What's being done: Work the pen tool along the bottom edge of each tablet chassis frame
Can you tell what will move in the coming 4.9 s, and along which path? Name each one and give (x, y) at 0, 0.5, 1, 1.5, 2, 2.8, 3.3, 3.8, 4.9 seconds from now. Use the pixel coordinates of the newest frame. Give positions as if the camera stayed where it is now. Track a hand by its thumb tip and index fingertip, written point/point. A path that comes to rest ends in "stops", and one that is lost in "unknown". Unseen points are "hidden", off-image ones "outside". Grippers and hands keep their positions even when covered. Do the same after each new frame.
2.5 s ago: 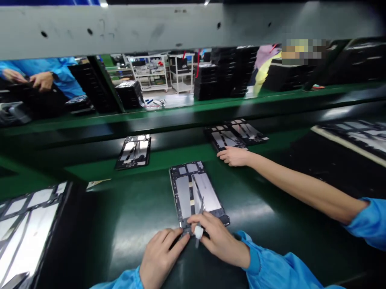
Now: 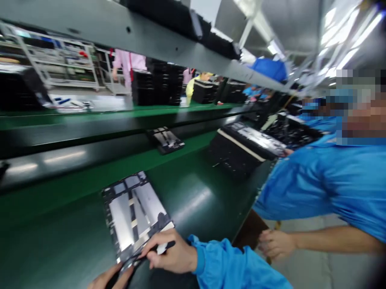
black pen-like tweezers with white tag: (160, 249) (164, 241) (163, 241) (168, 243) (169, 238) (163, 286) (147, 224) (144, 227) (158, 222)
right hand: (148, 254)/(142, 257) (150, 249)/(142, 246) (145, 266)/(144, 249) (150, 251)/(147, 251) (152, 256)/(156, 258) outside (130, 244)/(143, 237) (128, 246)/(139, 241) (146, 233)/(152, 237)

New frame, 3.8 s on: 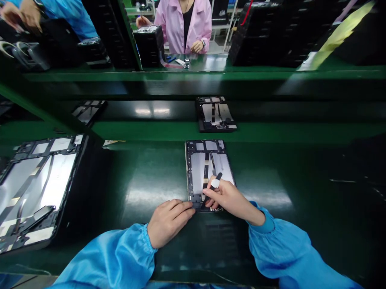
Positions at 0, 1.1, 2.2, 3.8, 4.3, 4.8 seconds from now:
black pen-like tweezers with white tag: (214, 185) (228, 190) (230, 188) (249, 171) (252, 179) (247, 204)
open tablet chassis frame: (216, 114) (216, 114) (216, 114) hidden hidden (233, 194)
left hand: (189, 215)/(195, 210) (186, 213)/(198, 208) (198, 213)/(207, 206) unknown
right hand: (200, 190)/(206, 192) (215, 191)/(218, 196) (218, 190)/(222, 195) (250, 164)/(231, 158) (245, 171)/(239, 160) (236, 223)/(235, 187)

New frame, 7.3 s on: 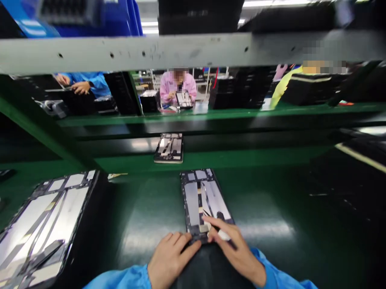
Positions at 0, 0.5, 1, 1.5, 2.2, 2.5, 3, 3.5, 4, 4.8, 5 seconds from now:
black pen-like tweezers with white tag: (222, 234) (229, 248) (229, 235) (229, 243) (233, 251) (229, 256) (234, 259) (224, 268) (212, 211) (210, 214) (210, 215)
left hand: (191, 250)/(201, 242) (192, 252)/(201, 243) (189, 251)/(201, 243) (194, 250)/(201, 242) (189, 252)/(199, 246) (191, 251)/(199, 245) outside outside (191, 257)/(197, 250) stops
right hand: (211, 233)/(201, 222) (215, 242)/(208, 243) (213, 236)/(212, 238) (212, 239)/(209, 240) (216, 247)/(211, 243) (212, 253)/(207, 249) (217, 265)/(219, 271) (209, 277)/(215, 284) (199, 220)/(205, 221) (198, 223)/(204, 225) (198, 223)/(203, 225)

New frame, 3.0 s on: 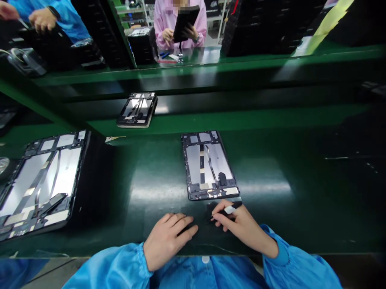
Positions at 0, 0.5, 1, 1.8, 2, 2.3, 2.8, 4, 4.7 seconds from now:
black pen-like tweezers with white tag: (229, 210) (218, 216) (212, 171) (209, 174) (210, 174) (220, 173) (226, 178) stops
left hand: (190, 236)/(198, 229) (193, 239)/(204, 238) (189, 207)/(195, 202) (187, 207)/(194, 200) (187, 208)/(196, 201) (188, 207)/(198, 199) (188, 204)/(198, 198) (187, 203)/(199, 197) (188, 203)/(200, 195)
right hand: (213, 214)/(214, 217) (204, 221)/(209, 226) (197, 178)/(204, 180) (197, 181)/(202, 183) (197, 181)/(202, 183) (205, 177)/(209, 182) (213, 181)/(216, 187) stops

